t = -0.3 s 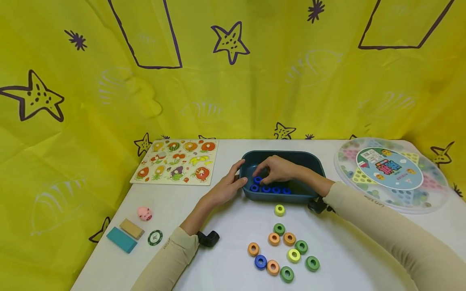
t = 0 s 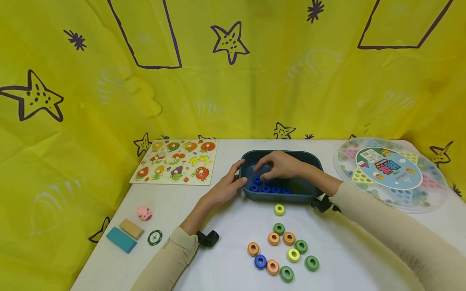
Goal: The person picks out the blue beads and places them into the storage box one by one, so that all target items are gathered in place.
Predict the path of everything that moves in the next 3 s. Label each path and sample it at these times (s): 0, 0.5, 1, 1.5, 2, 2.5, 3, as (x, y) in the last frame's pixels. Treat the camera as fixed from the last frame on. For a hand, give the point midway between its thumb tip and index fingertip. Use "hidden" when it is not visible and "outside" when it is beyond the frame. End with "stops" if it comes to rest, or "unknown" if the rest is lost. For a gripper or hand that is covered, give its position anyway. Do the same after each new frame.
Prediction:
blue ring bead: (260, 261) (260, 261) (260, 261) (260, 262) (263, 239) (284, 184) (292, 191)
right hand: (261, 176) (263, 235) (262, 262) (260, 266) (264, 243) (288, 185) (296, 184)

